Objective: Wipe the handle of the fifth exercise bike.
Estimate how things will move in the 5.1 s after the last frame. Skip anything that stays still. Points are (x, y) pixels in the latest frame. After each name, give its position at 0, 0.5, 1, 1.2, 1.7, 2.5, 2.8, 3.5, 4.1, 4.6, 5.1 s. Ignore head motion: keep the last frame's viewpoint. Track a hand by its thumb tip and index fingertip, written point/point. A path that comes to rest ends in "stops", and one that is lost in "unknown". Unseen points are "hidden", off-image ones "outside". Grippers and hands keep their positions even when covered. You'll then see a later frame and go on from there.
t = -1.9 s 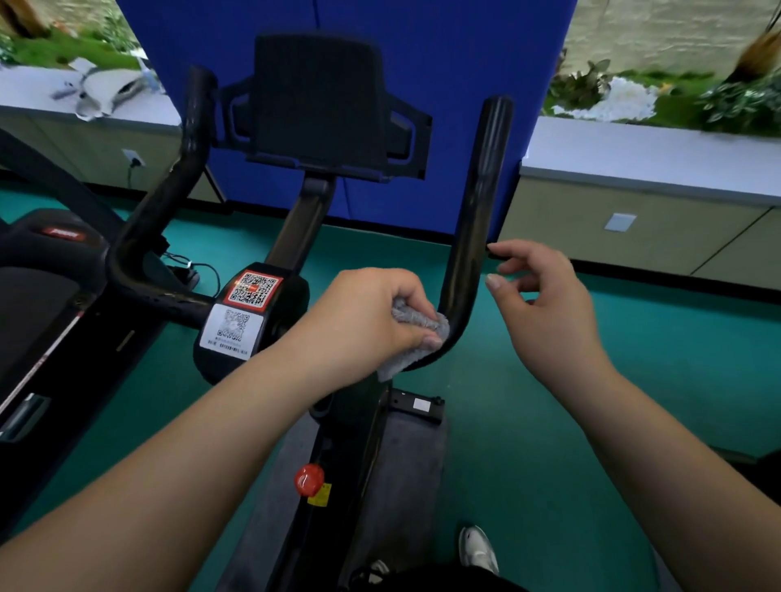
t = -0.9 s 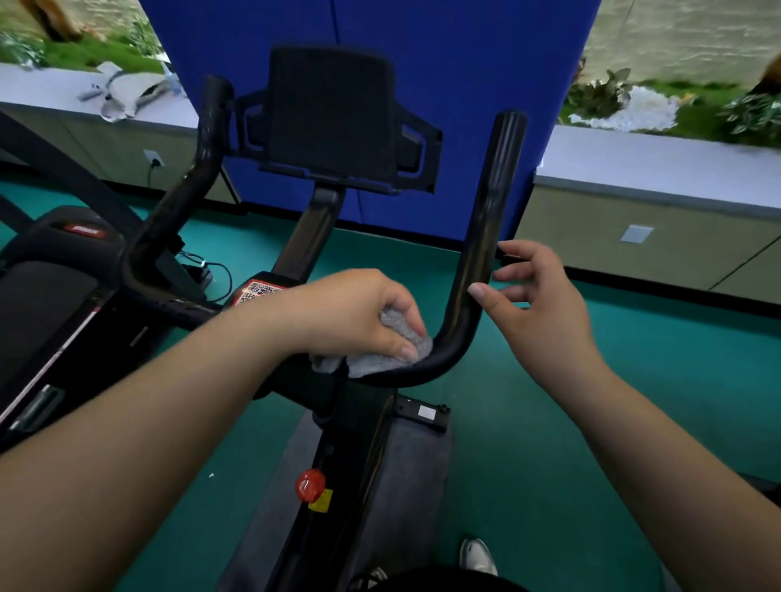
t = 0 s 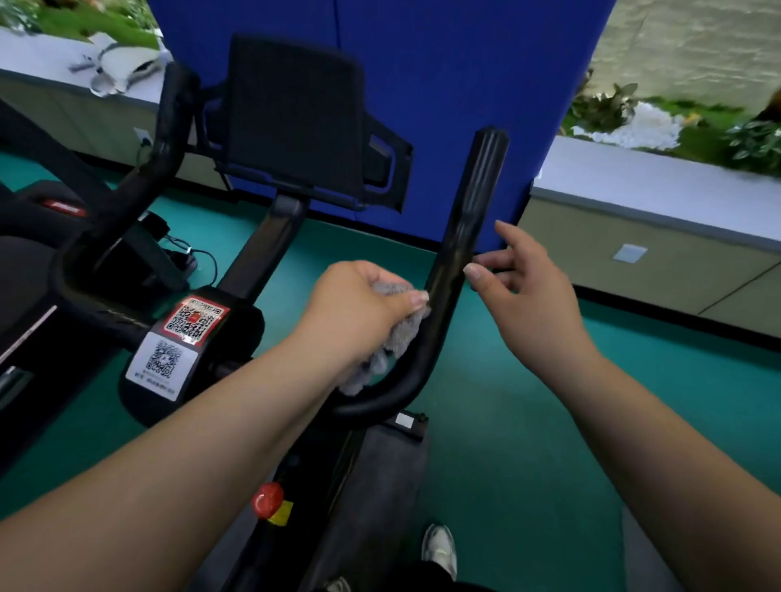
gray cleaning cloth: (390, 332) (425, 276) (454, 231) (459, 214) (478, 152) (562, 230) (532, 232) (491, 232) (503, 182) (494, 220) (500, 196)
left hand: (428, 292)/(414, 293) (443, 249)/(428, 244) (466, 219)/(447, 194) (469, 203)/(451, 177) (484, 141)/(472, 114) (566, 254)/(583, 201) (502, 204)/(494, 160) (470, 229)/(477, 160) (466, 232)/(471, 172) (463, 238)/(470, 184) (461, 244)/(464, 186)
right hand: (468, 264)/(496, 216) (489, 217)/(496, 175) (495, 198)/(498, 160) (490, 200)/(494, 159) (490, 201)/(493, 161) (541, 237)/(537, 193) (532, 210)/(528, 202) (488, 201)/(484, 176) (506, 158)/(484, 152) (494, 181)/(486, 160) (486, 179)/(481, 153)

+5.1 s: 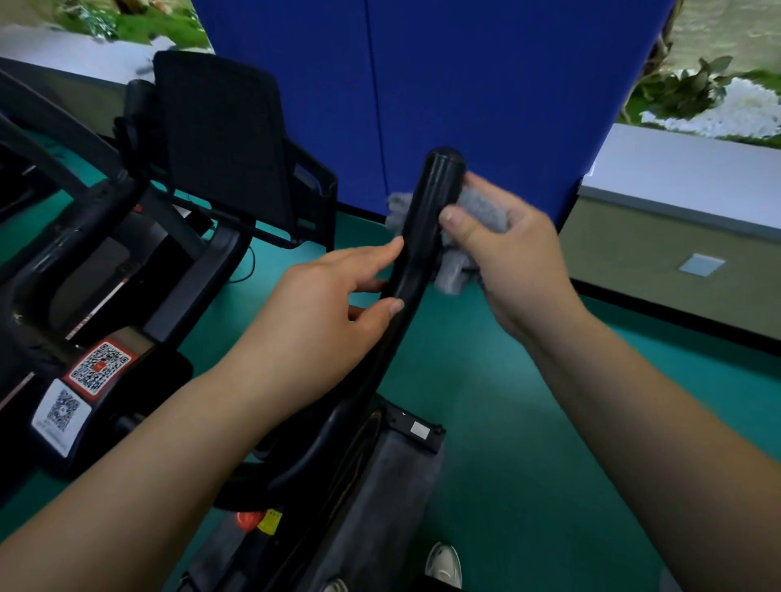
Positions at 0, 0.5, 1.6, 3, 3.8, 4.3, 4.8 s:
gray cleaning cloth: (465, 234) (446, 285) (413, 374) (245, 534) (171, 522) (284, 500) (187, 468)
left hand: (398, 300)/(407, 228) (386, 322)/(403, 261) (307, 441)/(343, 380) (128, 461)/(149, 400) (125, 445)/(144, 397) (131, 448)/(147, 402) (133, 449)/(147, 404)
right hand: (443, 215)/(446, 180) (429, 268)/(426, 232) (385, 352)/(421, 324) (240, 495)/(247, 484) (173, 486)/(179, 489) (247, 482)/(290, 426) (172, 482)/(159, 444)

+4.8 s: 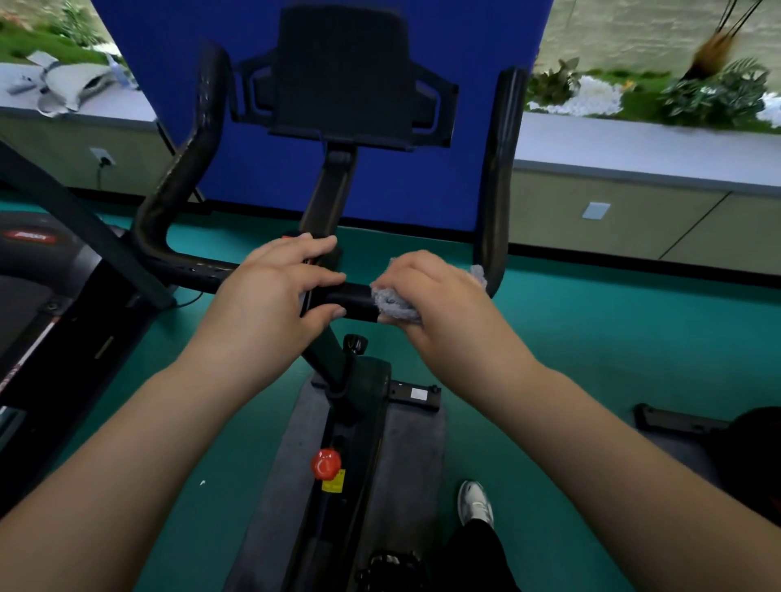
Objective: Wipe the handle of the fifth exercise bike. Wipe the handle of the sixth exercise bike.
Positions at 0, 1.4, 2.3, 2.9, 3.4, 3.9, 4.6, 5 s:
gray cleaning cloth: (403, 302) (621, 225) (615, 154) (523, 76) (436, 65) (327, 70) (197, 79) (105, 110)
left hand: (338, 312)/(340, 275) (558, 255)/(546, 222) (565, 206)/(539, 193) (495, 135)/(471, 122) (425, 117)/(400, 113) (332, 118)/(306, 118) (227, 130)/(200, 136) (153, 172)/(121, 182)
right hand: (391, 318)/(373, 292) (602, 222)/(607, 208) (603, 156)/(606, 159) (517, 78)/(516, 79) (432, 64)/(428, 65) (323, 73)/(323, 72) (202, 85)/(189, 81) (116, 118)/(97, 114)

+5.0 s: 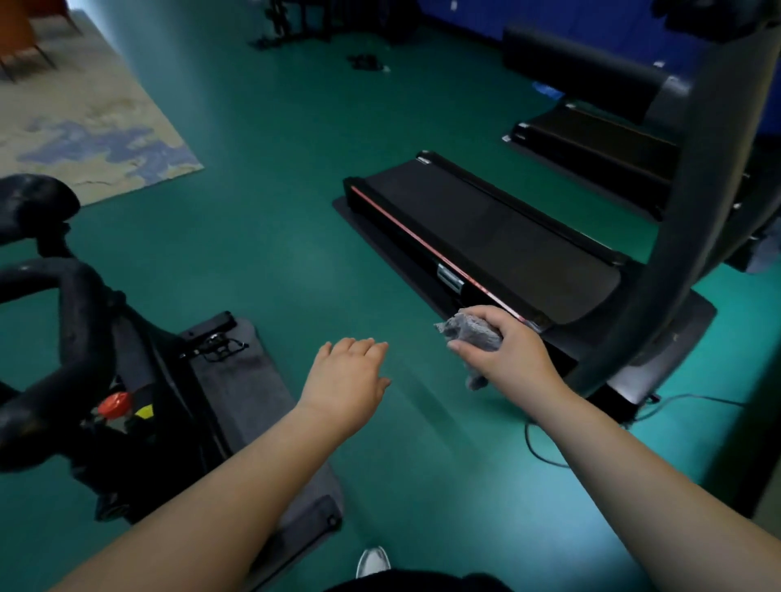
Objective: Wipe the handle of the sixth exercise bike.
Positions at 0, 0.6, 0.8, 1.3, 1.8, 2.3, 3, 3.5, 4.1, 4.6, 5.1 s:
gray cleaning cloth: (471, 334) (365, 219) (323, 216) (205, 216) (56, 190) outside outside (20, 369) (34, 368) (60, 314) (43, 347)
left hand: (390, 370)/(385, 332) (324, 284)/(305, 268) (301, 290)/(274, 277) (220, 287)/(187, 280) (156, 290)/(124, 301) (154, 333)/(119, 369) (96, 380)/(36, 422) (100, 362)/(26, 405) (75, 360)/outside (77, 350)/(19, 413) (86, 351)/(21, 411)
right hand: (451, 344)/(456, 322) (354, 231)/(353, 218) (315, 228)/(312, 214) (209, 232)/(176, 199) (82, 211)/(12, 183) (32, 248)/outside outside (65, 371)/(5, 387) (66, 366)/outside (97, 289)/(78, 343) (67, 353)/(36, 360)

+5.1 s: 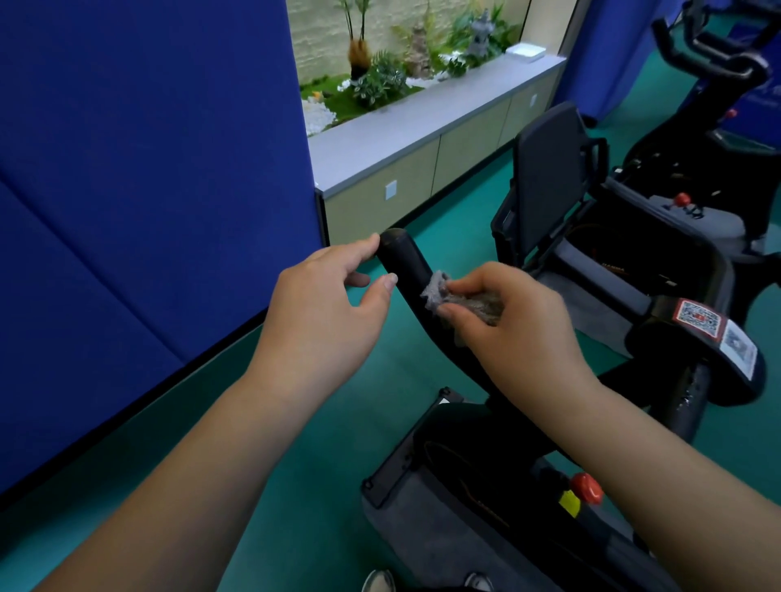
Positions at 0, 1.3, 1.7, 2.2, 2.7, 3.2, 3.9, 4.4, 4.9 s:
gray cleaning cloth: (459, 302) (455, 306) (466, 328) (484, 363) (524, 396) (563, 423) (674, 414) (685, 394) (679, 393)
left hand: (389, 272)/(381, 229) (394, 272)/(400, 220) (411, 277)/(408, 220) (429, 312)/(429, 268) (461, 345)/(459, 320) (507, 386)/(502, 357) (595, 427)/(581, 392) (584, 425)/(574, 396) (570, 419)/(561, 387)
right hand: (440, 303)/(449, 289) (437, 311)/(443, 300) (450, 340)/(458, 327) (475, 379)/(484, 366) (519, 410)/(528, 400) (564, 438)/(558, 427) (685, 421)/(673, 407) (688, 398)/(676, 389) (683, 394)/(672, 388)

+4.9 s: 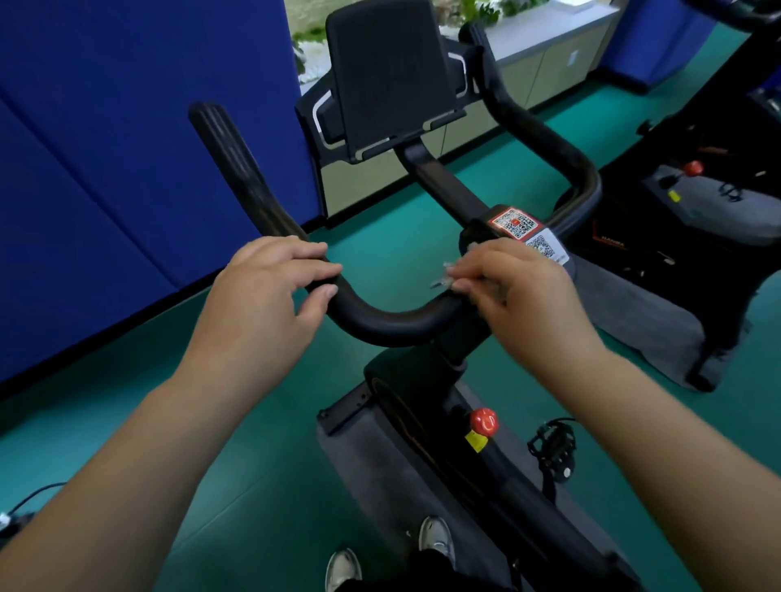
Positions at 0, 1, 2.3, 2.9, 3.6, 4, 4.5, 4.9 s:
gray cleaning cloth: (451, 280) (431, 288) (350, 260) (295, 213) (221, 97) (232, 118) (280, 199) (175, 211)
left hand: (329, 283)/(336, 259) (318, 296)/(335, 266) (254, 258)/(276, 233) (203, 226)/(218, 189) (191, 191)/(178, 126) (190, 197)/(186, 118) (194, 187)/(186, 113) (179, 218)/(146, 136)
right hand: (451, 279)/(450, 276) (418, 268)/(416, 267) (294, 282)/(341, 273) (261, 224)/(286, 218) (191, 102)/(214, 102) (202, 119)/(214, 110) (262, 213)/(260, 175) (163, 284)/(148, 150)

